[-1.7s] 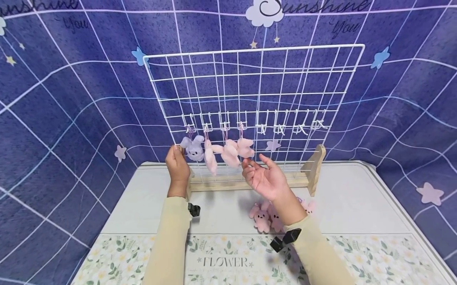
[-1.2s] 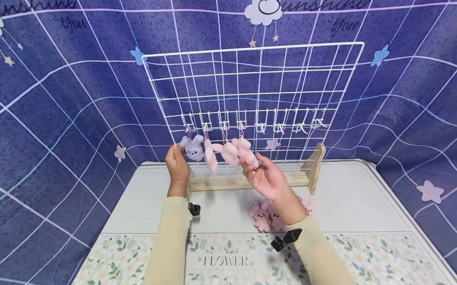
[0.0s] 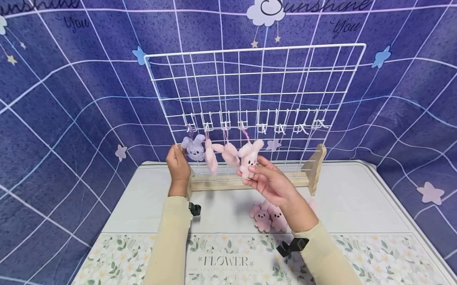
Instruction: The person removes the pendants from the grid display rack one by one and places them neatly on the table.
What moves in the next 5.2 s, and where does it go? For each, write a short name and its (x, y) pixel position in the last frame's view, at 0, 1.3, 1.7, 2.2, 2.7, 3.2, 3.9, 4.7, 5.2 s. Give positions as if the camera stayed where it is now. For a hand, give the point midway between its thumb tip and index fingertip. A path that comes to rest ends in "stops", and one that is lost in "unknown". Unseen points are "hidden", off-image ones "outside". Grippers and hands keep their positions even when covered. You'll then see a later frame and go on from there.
pink plush bunny pendant: (249, 161) (249, 175) (248, 181) (247, 185) (246, 189) (245, 194) (246, 207) (248, 218) (248, 217)
right hand: (244, 163) (242, 171) (240, 173) (244, 178) (238, 172) (236, 180) (234, 193) (238, 206) (240, 206)

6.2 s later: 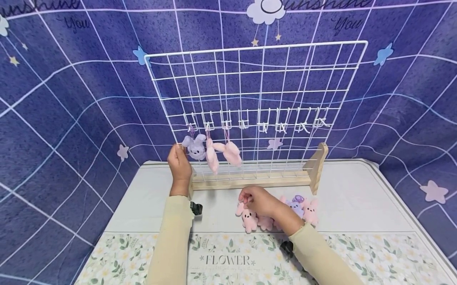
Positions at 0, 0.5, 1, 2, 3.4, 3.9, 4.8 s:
pink plush bunny pendant: (232, 154) (232, 154) (232, 154) (231, 157) (237, 164) (239, 171) (239, 182)
right hand: (240, 203) (237, 198) (237, 173) (233, 164) (238, 166) (240, 164) (237, 184)

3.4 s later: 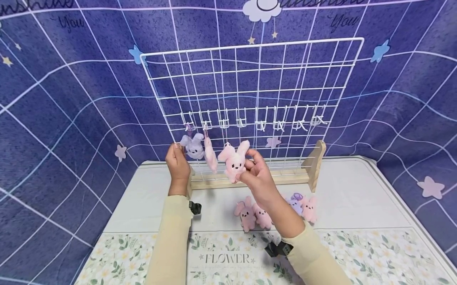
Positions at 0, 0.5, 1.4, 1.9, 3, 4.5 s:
pink plush bunny pendant: (235, 163) (238, 170) (238, 181) (234, 188) (230, 210) (232, 215)
right hand: (236, 165) (238, 163) (235, 183) (230, 187) (227, 207) (229, 211)

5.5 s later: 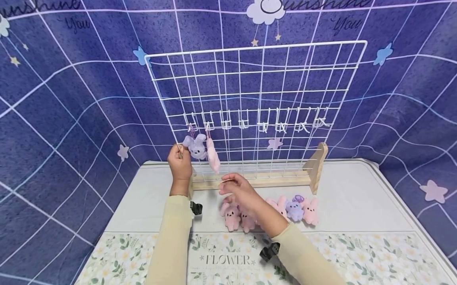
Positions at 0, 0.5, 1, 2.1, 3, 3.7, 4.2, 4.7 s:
pink plush bunny pendant: (213, 155) (213, 155) (221, 158) (220, 173) (217, 186) (214, 201) (215, 212) (217, 216)
right hand: (216, 183) (220, 161) (222, 162) (219, 170) (212, 182) (213, 199) (213, 206) (213, 209)

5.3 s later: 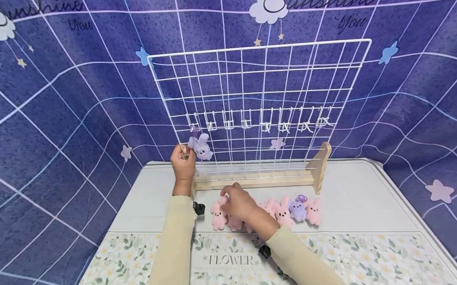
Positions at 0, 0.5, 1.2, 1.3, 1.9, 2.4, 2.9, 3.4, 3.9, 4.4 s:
purple plush bunny pendant: (201, 148) (201, 148) (201, 148) (201, 148) (209, 148) (209, 152) (204, 150) (204, 157) (206, 166) (206, 173)
right hand: (216, 202) (214, 182) (214, 157) (215, 155) (212, 149) (205, 142) (203, 142) (201, 151) (206, 156) (209, 162)

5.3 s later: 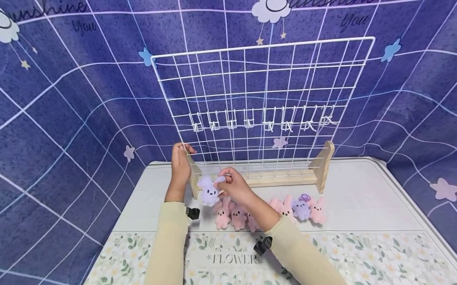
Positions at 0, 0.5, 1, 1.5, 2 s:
purple plush bunny pendant: (210, 192) (208, 204) (206, 212) stops
right hand: (213, 181) (208, 194) (205, 204) (205, 206) (215, 198)

